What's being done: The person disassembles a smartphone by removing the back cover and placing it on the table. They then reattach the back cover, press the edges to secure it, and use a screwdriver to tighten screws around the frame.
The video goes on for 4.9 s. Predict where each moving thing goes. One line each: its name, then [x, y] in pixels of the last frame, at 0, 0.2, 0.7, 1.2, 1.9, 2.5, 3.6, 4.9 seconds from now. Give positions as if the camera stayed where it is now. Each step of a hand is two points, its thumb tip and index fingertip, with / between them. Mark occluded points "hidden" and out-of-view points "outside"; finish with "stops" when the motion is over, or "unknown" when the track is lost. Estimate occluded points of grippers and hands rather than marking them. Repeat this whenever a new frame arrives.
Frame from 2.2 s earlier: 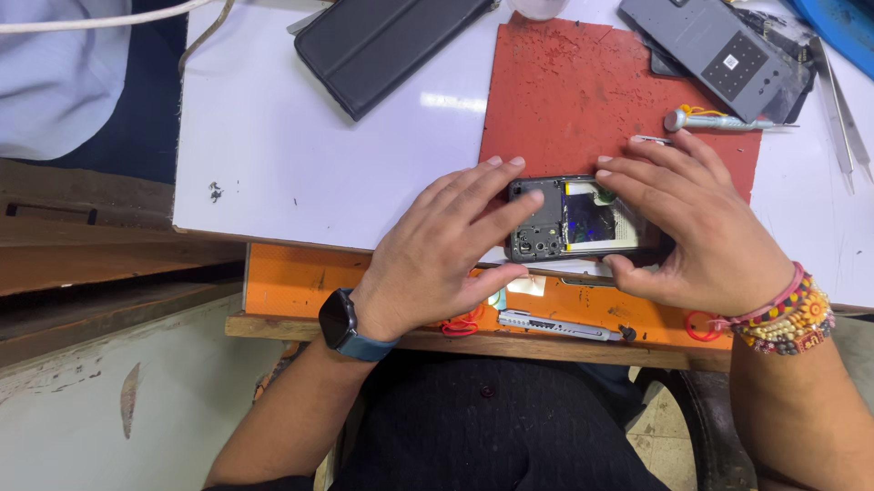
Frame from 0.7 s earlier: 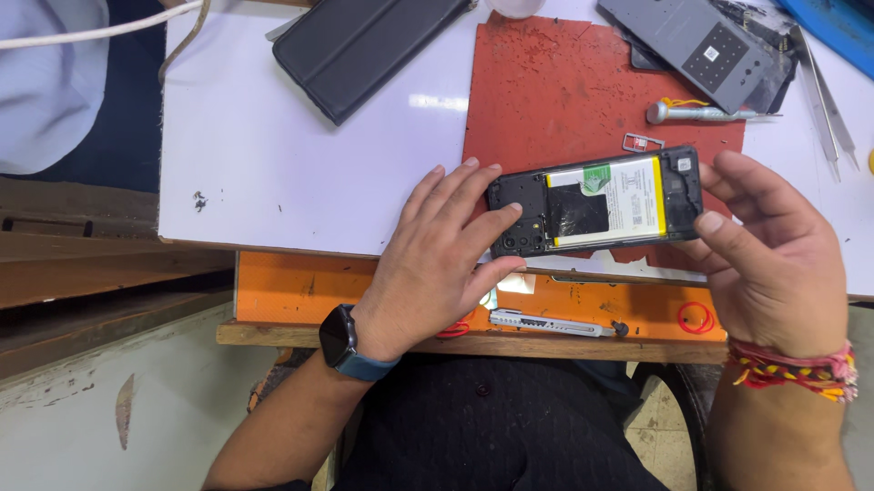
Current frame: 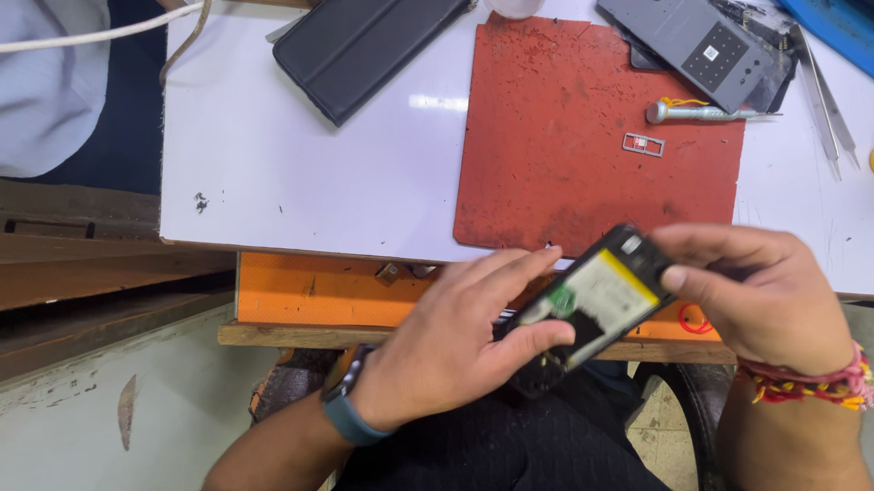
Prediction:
opened smartphone body with battery: [587, 308] [568, 352] [572, 360] [560, 356] [546, 369] [554, 377] [542, 359] [589, 346]
black plastic phone midframe: [544, 361] [537, 392] [537, 398] [529, 394] [555, 417] [558, 428] [562, 407] [636, 350]
left hand: [569, 339]/[553, 246] [572, 312]/[585, 278] [563, 338]/[580, 317] [554, 319]/[577, 293] [552, 322]/[568, 305] [571, 338]/[574, 332] [550, 296]/[568, 292] [546, 339]/[559, 318]
right hand: [675, 278]/[656, 243] [631, 329]/[611, 293] [631, 352]/[620, 322] [614, 324]/[595, 303] [594, 362]/[576, 346] [592, 347]/[581, 346] [591, 348]/[561, 337] [651, 353]/[636, 314]

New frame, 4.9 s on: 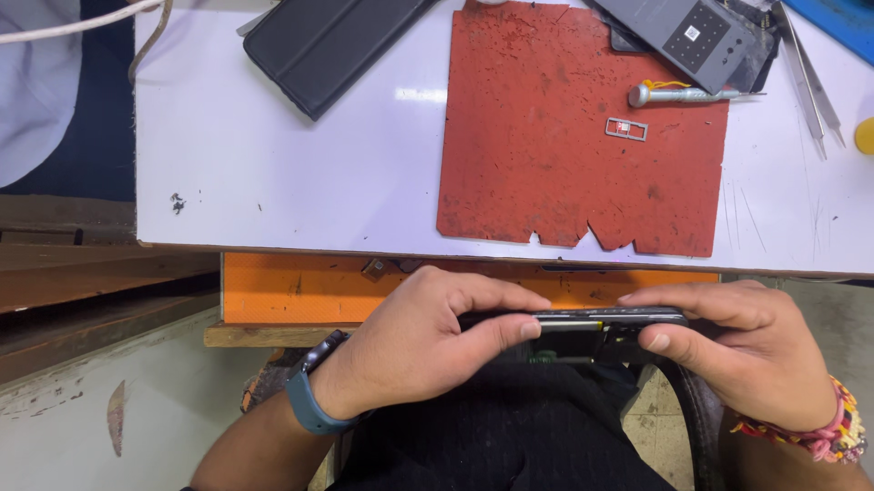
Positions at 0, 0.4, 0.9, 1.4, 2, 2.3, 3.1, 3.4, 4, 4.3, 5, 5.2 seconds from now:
opened smartphone body with battery: [580, 336] [570, 354] [579, 350] [570, 364] [567, 365] [562, 366] [560, 365] [565, 363] [568, 362] [558, 351] [575, 346] [574, 347]
black plastic phone midframe: [628, 338] [600, 343] [601, 305] [591, 327] [585, 328] [594, 320] [581, 316] [577, 317] [575, 321] [601, 348] [580, 385] [579, 387]
left hand: [534, 331]/[548, 309] [561, 338]/[577, 320] [559, 323]/[580, 277] [564, 330]/[579, 287] [559, 325]/[578, 278] [560, 338]/[582, 273] [558, 349]/[579, 269] [558, 351]/[582, 265] [554, 357]/[584, 265] [543, 393]/[575, 263] [553, 341]/[598, 281] [555, 339]/[599, 286]
right hand: [645, 341]/[629, 301] [615, 341]/[593, 314] [633, 304]/[616, 271] [620, 327]/[604, 292] [611, 325]/[599, 292] [589, 350]/[598, 291] [589, 333]/[597, 290] [590, 338]/[595, 290] [586, 339]/[593, 289] [608, 368]/[615, 324] [628, 395]/[635, 360] [629, 398]/[634, 361]

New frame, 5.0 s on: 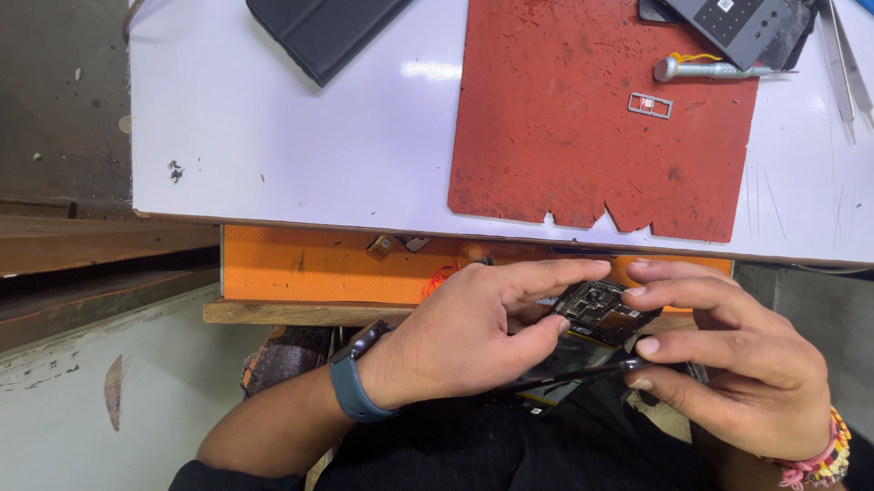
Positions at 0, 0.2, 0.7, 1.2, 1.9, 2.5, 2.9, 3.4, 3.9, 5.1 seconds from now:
opened smartphone body with battery: [584, 334] [583, 334] [570, 332] [558, 320] [557, 278] [549, 253] [537, 231] [525, 218] [547, 226] [608, 205]
black plastic phone midframe: [587, 374] [586, 375] [585, 355] [584, 306] [573, 256] [563, 234] [542, 212] [564, 216] [832, 115] [813, 96]
left hand: [562, 328]/[610, 267] [564, 326]/[610, 272] [556, 326]/[598, 238] [552, 308]/[590, 215] [534, 265]/[534, 166] [513, 238]/[502, 140] [496, 224]/[472, 122] [485, 207]/[459, 115] [525, 203]/[530, 138] [607, 192]/[589, 182]
right hand: [637, 384]/[646, 349] [637, 387]/[645, 350] [637, 358]/[646, 320] [637, 315]/[662, 242] [588, 307]/[622, 285] [587, 312]/[619, 294] [585, 317]/[619, 292] [592, 336]/[614, 317] [810, 225]/[830, 228] [799, 180]/[824, 184]

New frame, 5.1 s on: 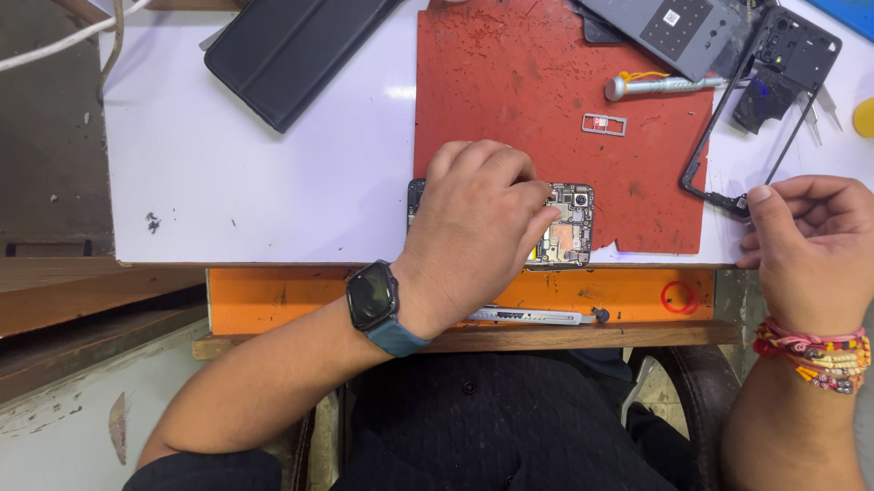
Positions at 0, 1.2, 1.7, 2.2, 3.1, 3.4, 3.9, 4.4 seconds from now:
left hand: [554, 214]/[540, 204] [565, 201]/[551, 202] [538, 172]/[542, 164] [557, 173]/[544, 172] [551, 197]/[557, 183] [546, 209]/[551, 194] [532, 207]/[528, 205] [540, 206]/[550, 202]

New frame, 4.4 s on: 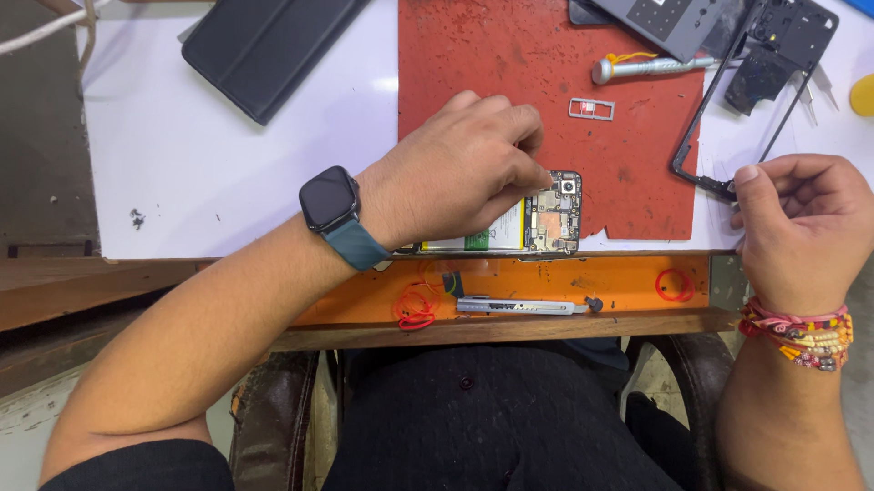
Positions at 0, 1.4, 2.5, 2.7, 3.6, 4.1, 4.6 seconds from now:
black plastic phone midframe: [755, 91] [760, 88] [757, 86] [756, 86] [761, 75] [758, 86] [534, 200]
left hand: [531, 195]/[541, 191] [521, 202]/[521, 193] [549, 216]/[572, 188] [546, 224]/[571, 190] [506, 212]/[518, 178] [459, 239]/[467, 208] [445, 267]/[447, 216]
right hand: [749, 168]/[773, 175] [752, 166]/[775, 172] [748, 167]/[769, 175] [748, 165]/[769, 173] [717, 181]/[745, 165] [706, 199]/[719, 191] [527, 315]/[532, 292]

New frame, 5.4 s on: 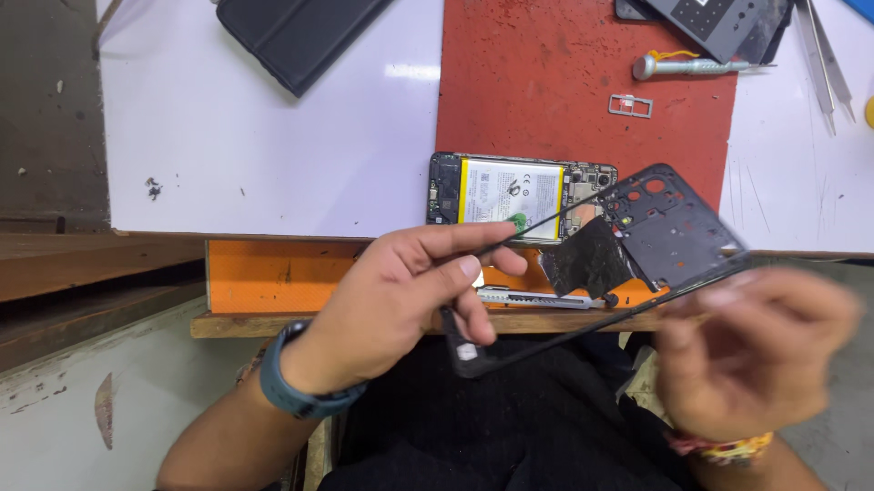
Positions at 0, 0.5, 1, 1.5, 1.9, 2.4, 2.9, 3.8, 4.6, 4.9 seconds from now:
black plastic phone midframe: [601, 266] [606, 244] [800, 118] [823, 96] [838, 82] [722, 168] [705, 173] stops
grey phone back cover: [705, 15] [705, 15] [705, 15] [705, 15] [705, 15] [705, 15] [705, 15] outside outside outside
left hand: [471, 266]/[510, 233] [501, 281]/[557, 284] [394, 205]/[433, 180] [336, 184]/[348, 157] [402, 199]/[408, 173] [419, 202]/[423, 181] [417, 205]/[422, 184] [417, 199]/[421, 181] [390, 169]/[390, 141] [326, 83]/outside
right hand: [645, 308]/[691, 290] [691, 237]/[698, 190] outside/[842, 209] unknown

